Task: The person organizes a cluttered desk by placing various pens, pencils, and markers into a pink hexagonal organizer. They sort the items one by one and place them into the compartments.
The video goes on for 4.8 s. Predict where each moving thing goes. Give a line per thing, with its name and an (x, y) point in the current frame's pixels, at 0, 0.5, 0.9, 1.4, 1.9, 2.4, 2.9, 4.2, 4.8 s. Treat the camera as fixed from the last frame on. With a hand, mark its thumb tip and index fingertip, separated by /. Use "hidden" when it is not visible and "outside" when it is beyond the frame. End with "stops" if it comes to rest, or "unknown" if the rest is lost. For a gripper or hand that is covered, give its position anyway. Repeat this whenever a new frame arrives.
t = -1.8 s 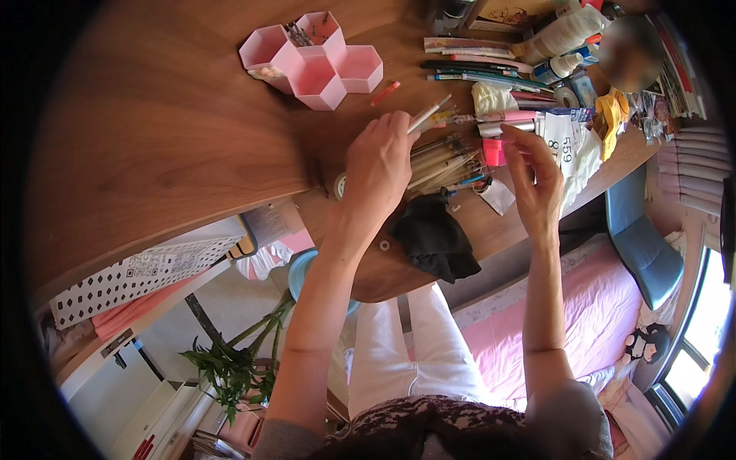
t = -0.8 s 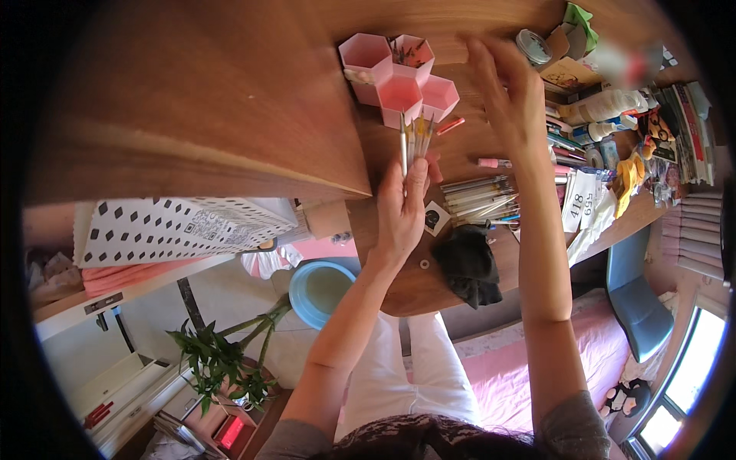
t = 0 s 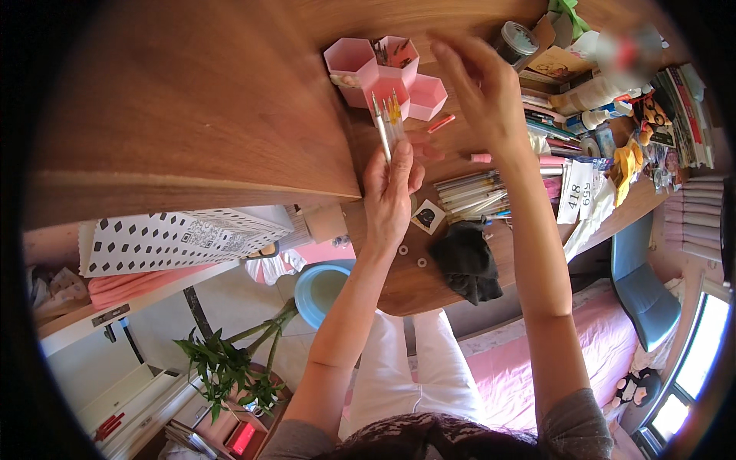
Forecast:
bunch of white and clear pen refills: (389, 127) (385, 129) (396, 129) (387, 124) (401, 130) (380, 123) (397, 128) (410, 38) hidden
left hand: (404, 140)/(424, 138) (397, 139)/(422, 136) (409, 144)/(430, 134) (401, 137)/(422, 125) (413, 145)/(430, 136) (395, 133)/(415, 116) (404, 139)/(425, 129) (411, 143)/(405, 111) (412, 145)/(389, 109)
right hand: (431, 59)/(430, 48) (454, 29)/(447, 20) (417, 112)/(411, 111) (440, 34)/(440, 23) (413, 119)/(406, 124) (430, 10)/(428, 4) (418, 108)/(410, 104) (428, 32)/(430, 19) (389, 80)/(393, 33)

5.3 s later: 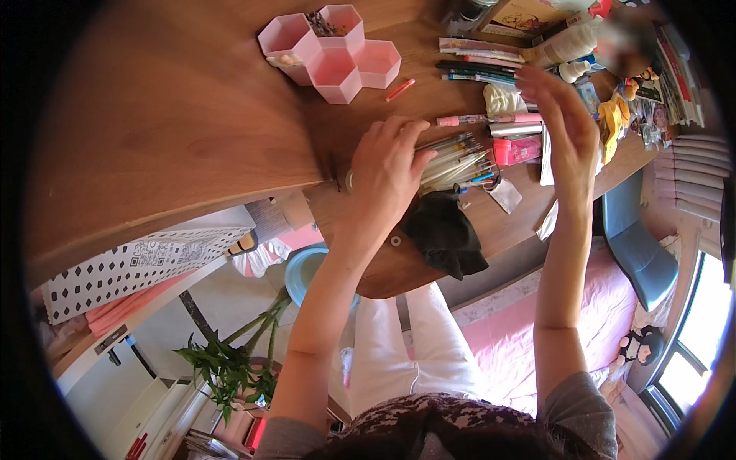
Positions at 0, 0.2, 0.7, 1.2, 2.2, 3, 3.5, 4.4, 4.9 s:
bunch of dark and clear pen refills: (446, 145) (446, 145) (452, 148) (440, 137) (363, 106) (349, 107) (338, 101) (342, 112) (351, 11)
left hand: (428, 150)/(422, 124) (431, 154)/(425, 132) (433, 156)/(427, 142) (445, 149)/(454, 145) (370, 119)/(392, 109) (357, 120)/(378, 111) (347, 111)/(376, 100) (355, 120)/(375, 99) (368, 121)/(352, 85)
right hand: (543, 93)/(528, 72) (543, 151)/(532, 133) (491, 202)/(485, 188) (471, 143)/(463, 129) (375, 86)/(374, 82) (361, 94)/(359, 91) outside (358, 52)/(356, 46) outside

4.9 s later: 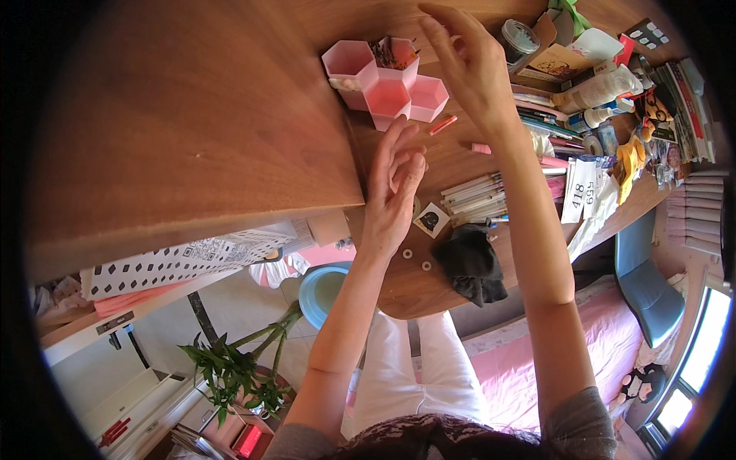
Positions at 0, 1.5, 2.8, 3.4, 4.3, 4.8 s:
bunch of clear pen refills: (471, 190) (483, 186) (432, 145) (401, 133) (394, 128) (394, 132)
left hand: (420, 154)/(403, 118) (466, 198)/(464, 173) (440, 156)/(454, 160) (409, 152)/(425, 152) (404, 147)/(425, 139) (405, 150)/(424, 141)
right hand: (427, 30)/(431, 13) (554, 213)/(545, 204) (502, 148)/(503, 141) (405, 46)/(401, 33) (469, 32)/(467, 19) (401, 61)/(407, 36)

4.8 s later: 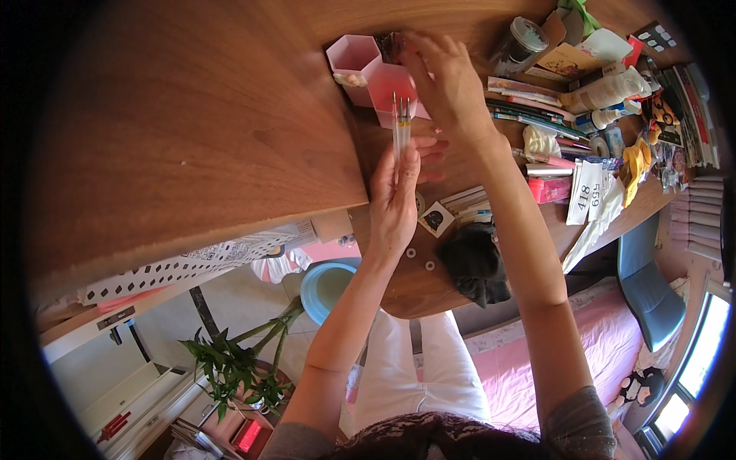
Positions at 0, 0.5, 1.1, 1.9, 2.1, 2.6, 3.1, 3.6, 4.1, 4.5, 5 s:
bunch of clear pen refills: (401, 128) (400, 125) (401, 127) (415, 135) (419, 136) (401, 124) (421, 136) (411, 50) hidden hidden hidden
bunch of clear and blue pen refills: (468, 202) (468, 202) (468, 202) (468, 202) (468, 202) (468, 202) (468, 202) (468, 202) (468, 202) (501, 201) (495, 188)
left hand: (412, 147)/(432, 138) (410, 145)/(429, 135) (414, 147)/(435, 137) (427, 152)/(445, 142) (424, 151)/(440, 134) (413, 146)/(437, 132) (429, 155)/(427, 126) (422, 150)/(419, 119) (480, 198)/(477, 172) (491, 210)/(488, 179) (482, 196)/(480, 179)
right hand: (409, 55)/(416, 30) (391, 58)/(385, 29) (482, 76)/(470, 69) (432, 123)/(424, 125) (435, 120)/(427, 120) (418, 30)/(421, 27) (437, 110)/(432, 102) (418, 34)/(414, 25) (530, 238)/(533, 221) (489, 261)/(499, 242) (482, 252)/(498, 229)

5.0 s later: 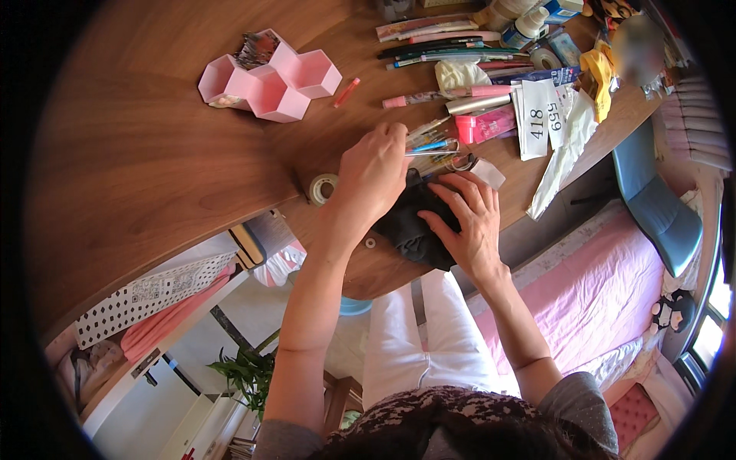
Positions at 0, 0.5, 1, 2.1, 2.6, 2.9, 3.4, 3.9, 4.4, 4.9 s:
bunch of clear and blue pen refills: (424, 141) (385, 122) (320, 141) (292, 131) (290, 137) (287, 137) (288, 137) (280, 138) (283, 137) (322, 133)
left hand: (407, 155)/(398, 138) (393, 146)/(408, 131) (329, 162)/(347, 157) (306, 144)/(339, 125) (303, 150)/(329, 146) (301, 152)/(326, 146) (305, 145)/(338, 138) (295, 151)/(327, 135) (296, 147)/(328, 132) (328, 147)/(364, 138)
right hand: (427, 214)/(436, 185) (416, 185)/(426, 145) (401, 65)/(395, 49) (306, 111)/(310, 109) outside (253, 30)/(259, 18) (293, 122)/(297, 125) (260, 3)/outside (264, 46)/(255, 27) (311, 115)/(315, 116)

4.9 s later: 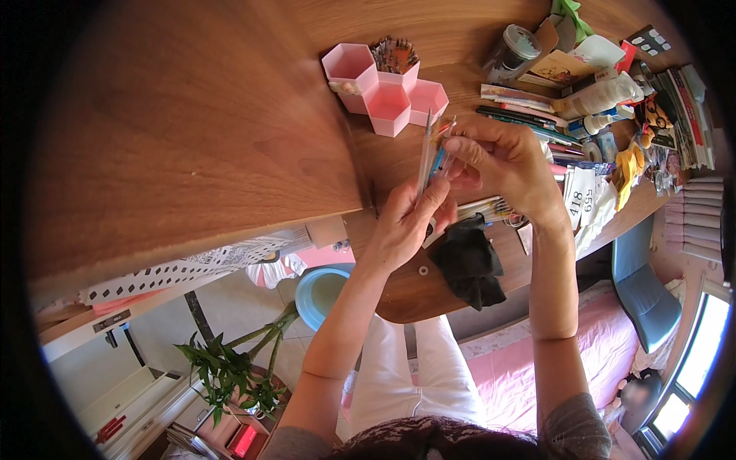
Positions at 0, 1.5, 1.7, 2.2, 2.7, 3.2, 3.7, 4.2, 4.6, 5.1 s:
bunch of clear and blue pen refills: (430, 161) (389, 146) (414, 166) (380, 148) (395, 163) (426, 28) (387, 56) stops
left hand: (440, 176)/(462, 178) (408, 166)/(437, 158) (426, 183)/(454, 177) (399, 168)/(428, 154) (410, 177)/(432, 162) (424, 179)/(414, 135) (422, 175)/(414, 134) (426, 161)/(407, 122) (423, 161)/(416, 131) (476, 206)/(474, 183)
right hand: (447, 144)/(439, 145) (421, 79)/(420, 69) (425, 147)/(417, 144) (435, 22)/outside (407, 145)/(403, 139) (443, 21)/(439, 12) (396, 65)/(390, 33) (395, 76)/(402, 34) (561, 135)/(558, 115) (471, 299)/(488, 268)

